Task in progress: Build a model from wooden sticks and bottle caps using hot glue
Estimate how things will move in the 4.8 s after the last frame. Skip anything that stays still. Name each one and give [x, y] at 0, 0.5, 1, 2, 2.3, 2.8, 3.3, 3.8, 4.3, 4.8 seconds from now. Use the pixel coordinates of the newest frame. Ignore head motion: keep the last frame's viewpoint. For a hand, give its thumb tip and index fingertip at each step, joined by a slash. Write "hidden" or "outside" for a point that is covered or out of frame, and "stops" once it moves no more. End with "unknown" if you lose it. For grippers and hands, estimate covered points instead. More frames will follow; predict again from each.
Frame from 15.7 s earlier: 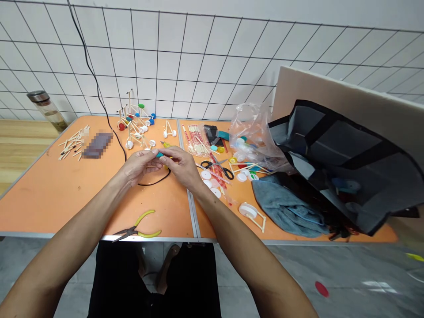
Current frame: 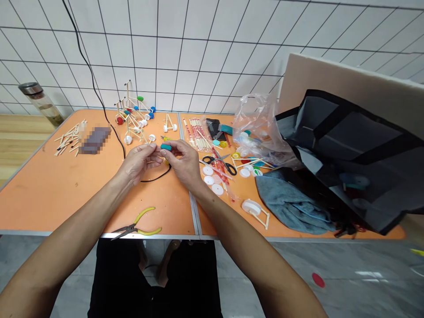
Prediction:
left hand: [161, 140]/[158, 149] [168, 149]/[159, 156] [167, 149]/[159, 155] [164, 144]/[159, 152] [164, 142]/[160, 152] [165, 145]/[159, 143] [167, 148]/[160, 146] [160, 141]/[157, 144] [165, 143]/[159, 152] [168, 145]/[160, 154]

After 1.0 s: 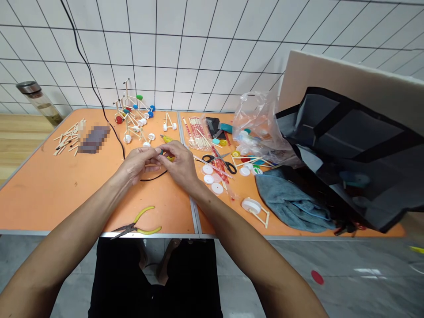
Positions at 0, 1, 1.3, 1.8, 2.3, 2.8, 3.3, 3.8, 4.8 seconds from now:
left hand: [166, 148]/[159, 154] [164, 143]/[158, 151] [163, 141]/[159, 151] [164, 144]/[158, 141] [166, 146]/[160, 145] [160, 140]/[156, 143] [165, 142]/[158, 151] [167, 144]/[160, 153] [160, 136]/[156, 149]
right hand: [157, 154]/[154, 153] [156, 153]/[153, 150] [156, 153]/[153, 149] [158, 147]/[158, 144] [156, 147]/[156, 147] [159, 147]/[158, 143] [158, 151]/[156, 146] stops

